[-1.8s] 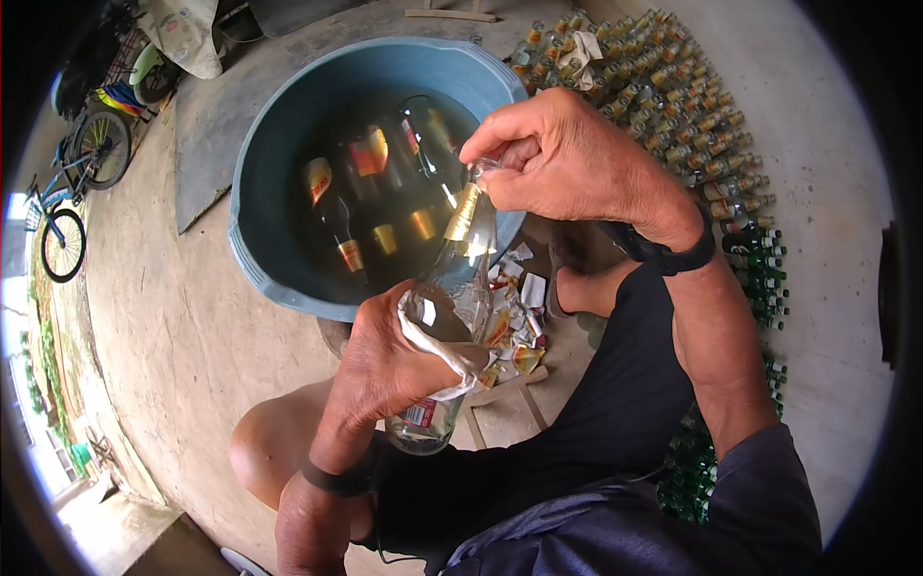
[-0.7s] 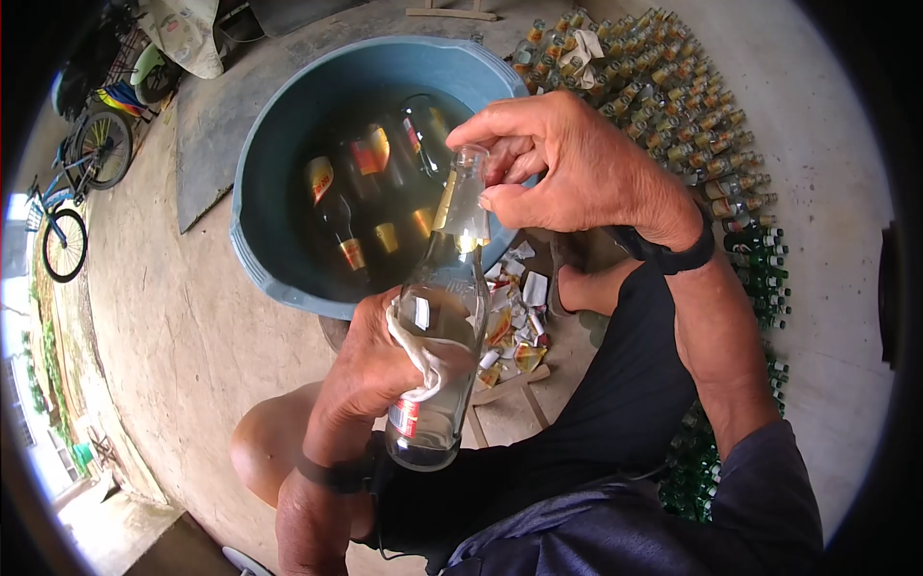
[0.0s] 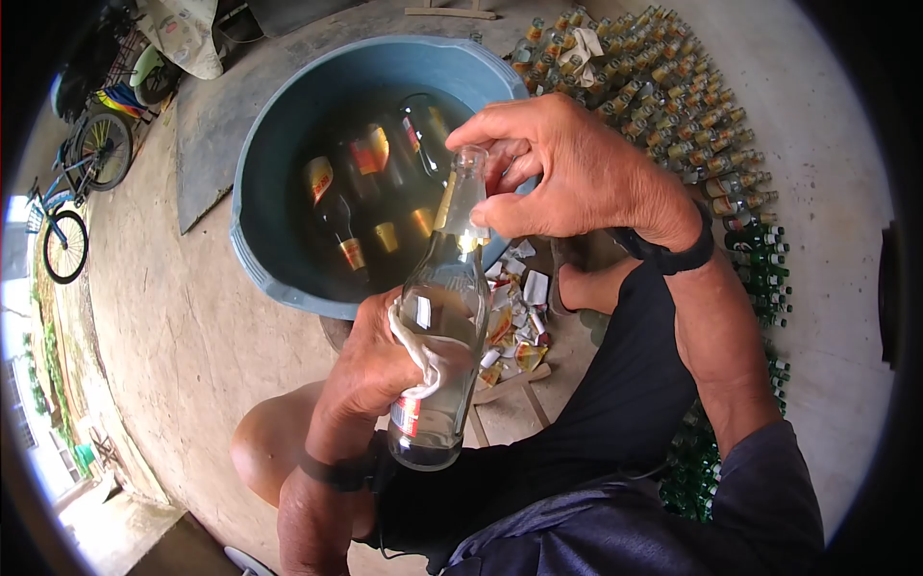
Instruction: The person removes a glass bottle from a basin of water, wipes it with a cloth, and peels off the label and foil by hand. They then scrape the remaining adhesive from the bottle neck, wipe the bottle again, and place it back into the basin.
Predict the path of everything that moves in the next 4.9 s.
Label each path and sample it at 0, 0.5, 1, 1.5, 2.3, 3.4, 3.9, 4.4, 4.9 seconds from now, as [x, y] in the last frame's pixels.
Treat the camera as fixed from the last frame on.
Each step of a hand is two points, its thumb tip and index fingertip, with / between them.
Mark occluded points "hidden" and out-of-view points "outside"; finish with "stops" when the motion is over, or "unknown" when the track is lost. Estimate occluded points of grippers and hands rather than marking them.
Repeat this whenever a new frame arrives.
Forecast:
right hand: [488, 203]/[465, 158] [490, 195]/[464, 159] [486, 187]/[466, 152] [490, 181]/[459, 146] [491, 178]/[467, 152] [480, 189]/[449, 143] [471, 198]/[440, 145] [489, 202]/[445, 143] [493, 206]/[449, 144]

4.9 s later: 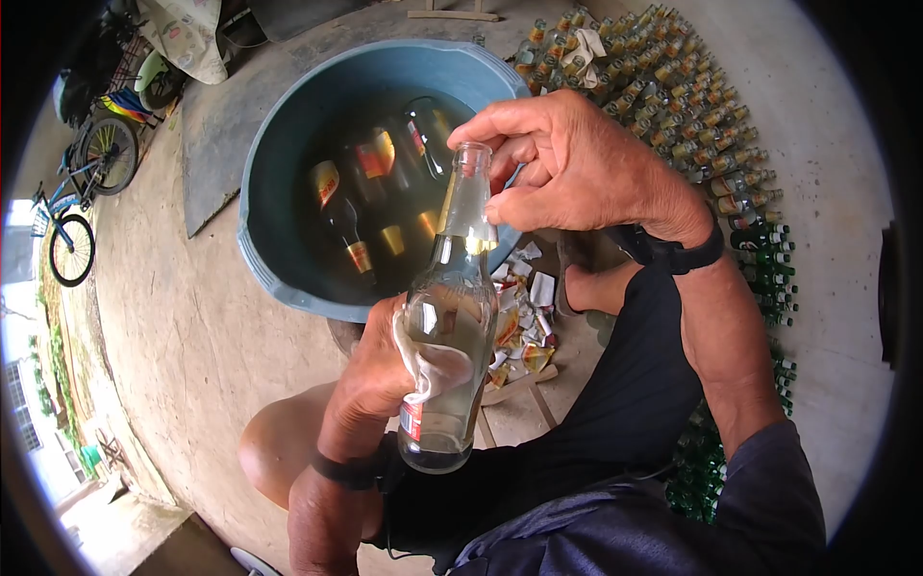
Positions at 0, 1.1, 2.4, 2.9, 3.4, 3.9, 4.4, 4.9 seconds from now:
clear glass bottle: [450, 314] [447, 313] [427, 299] [459, 310] [458, 282] stops
white cloth: [420, 364] [415, 365] [403, 357] [421, 366] [458, 339] stops
gold foil neck label: [464, 217] [459, 215] [425, 198] [466, 212] [457, 192] [451, 185] [464, 184] [471, 182]
left hand: [466, 372]/[474, 320] [458, 375]/[466, 310] [435, 363]/[447, 298] [447, 372]/[483, 299] [499, 336]/[470, 281] [502, 317]/[461, 277] [497, 323]/[467, 277] [486, 327]/[467, 275]
right hand: [497, 209]/[453, 148] [496, 193]/[453, 145] [492, 302]/[469, 263] [471, 258]/[433, 220] [452, 237]/[451, 208] [459, 210]/[473, 194] [478, 191]/[485, 198] [484, 179]/[487, 196]

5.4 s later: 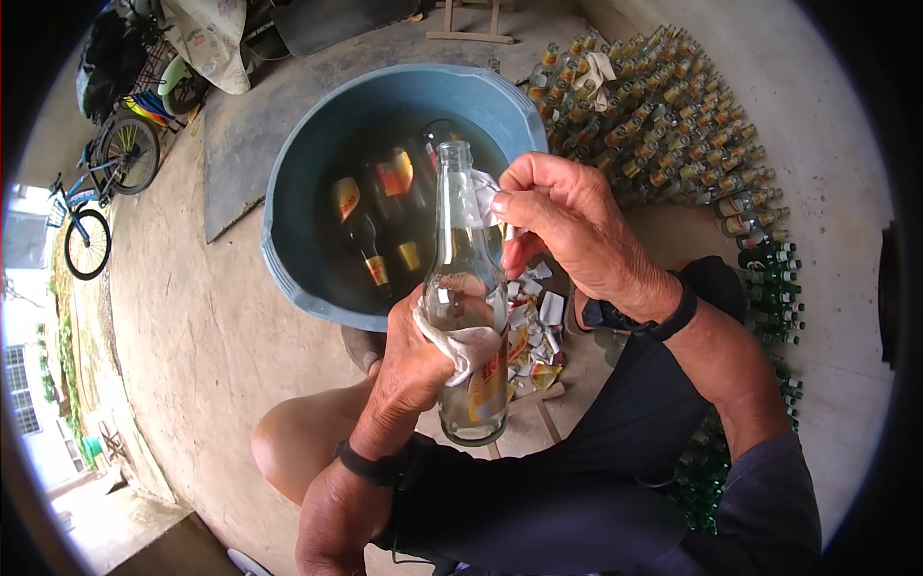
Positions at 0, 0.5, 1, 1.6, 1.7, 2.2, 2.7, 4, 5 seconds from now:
clear glass bottle: [466, 297] [473, 302] [471, 302] [466, 302] [463, 303] [457, 309] [454, 312] [485, 336] [476, 347]
white cloth: [459, 346] [467, 349] [454, 354] [438, 357] [432, 359] [417, 365] [412, 368] [434, 390] [428, 408]
gold foil neck label: [485, 202] [498, 213] [498, 204] [491, 202] [488, 202] [485, 205] [488, 209] [479, 221] [479, 241]
left hand: [494, 336]/[479, 292] [504, 346]/[485, 298] [499, 350]/[493, 302] [473, 340]/[499, 303] [462, 331]/[498, 302] [451, 348]/[488, 306] [464, 366]/[494, 310] [496, 365]/[515, 352] [491, 425]/[509, 359]
right hand: [500, 199]/[498, 213] [494, 192]/[500, 201] [500, 183]/[500, 198] [505, 184]/[502, 200] [504, 183]/[501, 198] [497, 187]/[495, 199] [489, 191]/[492, 202] [491, 217]/[480, 196] [476, 247]/[478, 247]

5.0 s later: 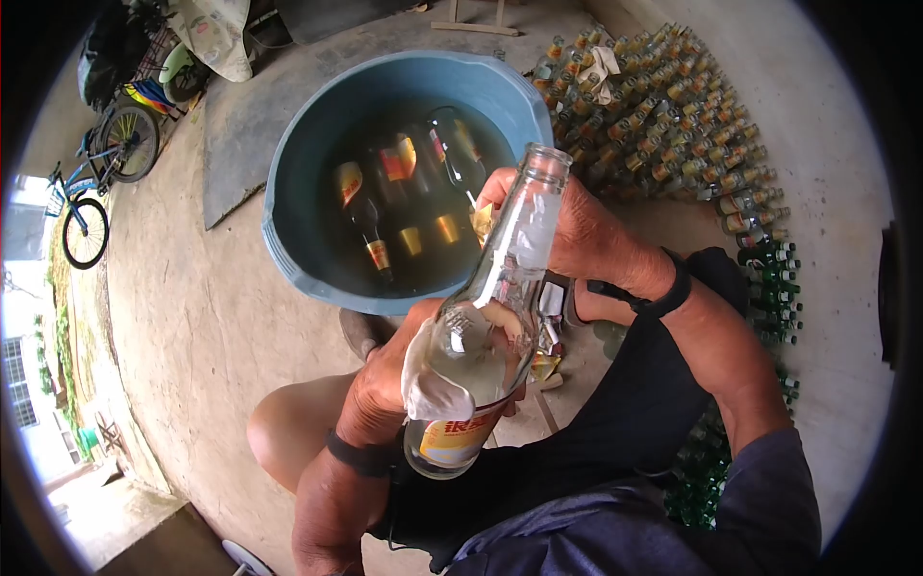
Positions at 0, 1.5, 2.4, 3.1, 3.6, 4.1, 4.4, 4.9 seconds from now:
clear glass bottle: [482, 325] [356, 288] [389, 283] [386, 285] [400, 283] [428, 285] [433, 281] [452, 258]
white cloth: [431, 387] [332, 314] [380, 293] [382, 296] [399, 294] [419, 298] [422, 307] [448, 302]
gold foil neck label: [485, 220] [443, 234] hidden hidden hidden hidden hidden hidden
left hand: [496, 405]/[514, 339] [318, 307]/[383, 257] [372, 276]/[417, 266] [365, 280]/[414, 266] [389, 277]/[422, 266] [414, 278]/[455, 266] [415, 284]/[472, 267] [471, 289]/[467, 249]
right hand: [482, 227]/[483, 227] [448, 233]/[449, 228] [332, 144]/[350, 178] [430, 246]/[433, 242] [393, 201]/[421, 212] [386, 137]/[381, 147] [414, 188]/[404, 192] [423, 193]/[420, 186]

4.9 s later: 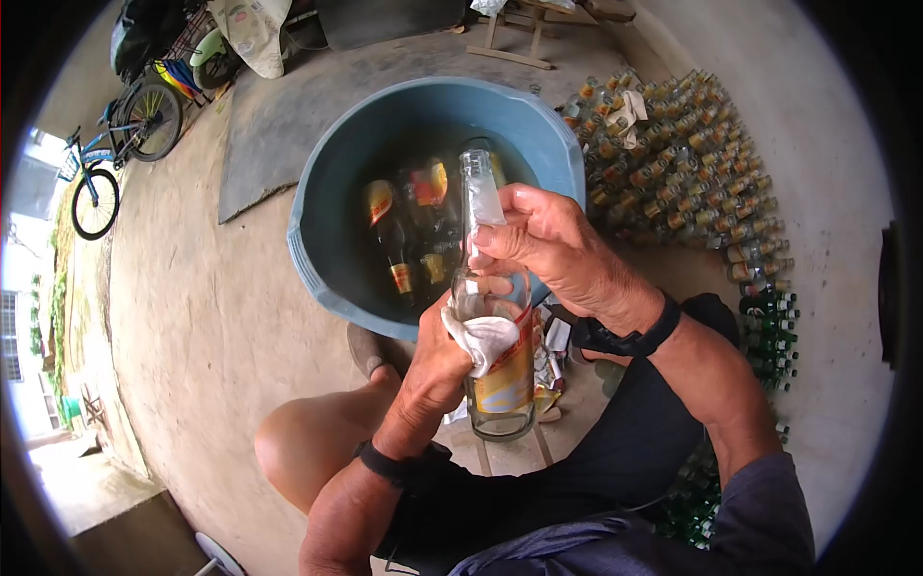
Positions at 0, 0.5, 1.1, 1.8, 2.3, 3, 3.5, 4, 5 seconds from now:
white cloth: [482, 338] [493, 336] [491, 338] [494, 343] [494, 343] [490, 343] [496, 345] [496, 351] [502, 357]
left hand: [509, 329]/[502, 288] [525, 333]/[495, 301] [522, 335]/[493, 305] [529, 334]/[490, 312] [528, 336]/[489, 310] [531, 333]/[493, 307] [534, 338]/[495, 308] [539, 341]/[501, 312] [544, 350]/[509, 312]
right hand: [480, 236]/[470, 224] [490, 232]/[502, 218] [511, 202]/[499, 212] [523, 206]/[529, 241] [531, 197]/[531, 235] [536, 200]/[514, 209] [528, 204]/[518, 221] [538, 207]/[517, 215] [537, 204]/[493, 198]

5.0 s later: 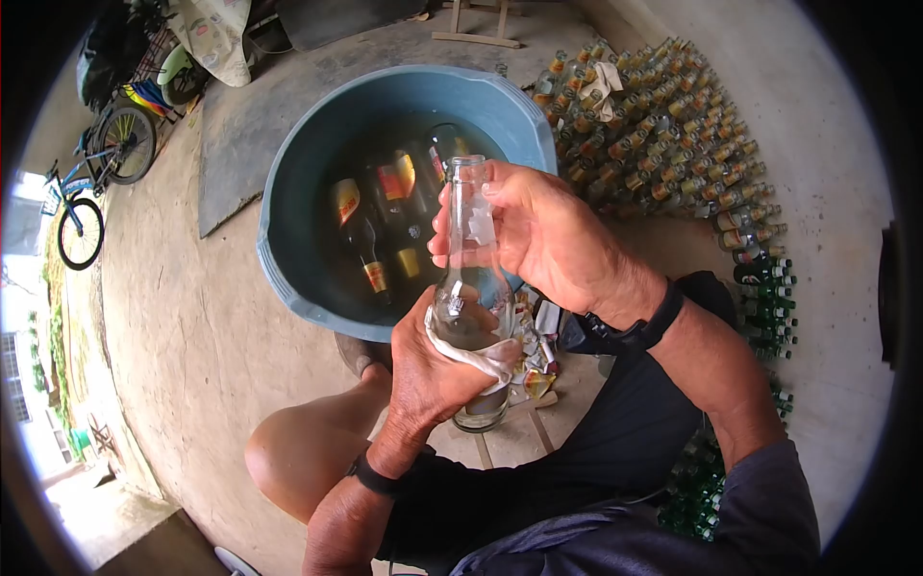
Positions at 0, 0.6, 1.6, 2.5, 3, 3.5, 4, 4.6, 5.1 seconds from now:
right hand: [489, 191]/[443, 189] [494, 192]/[444, 188] [497, 206]/[450, 207] [497, 215]/[463, 226] [488, 225]/[477, 238] [488, 233]/[477, 241] [480, 236]/[472, 241] stops

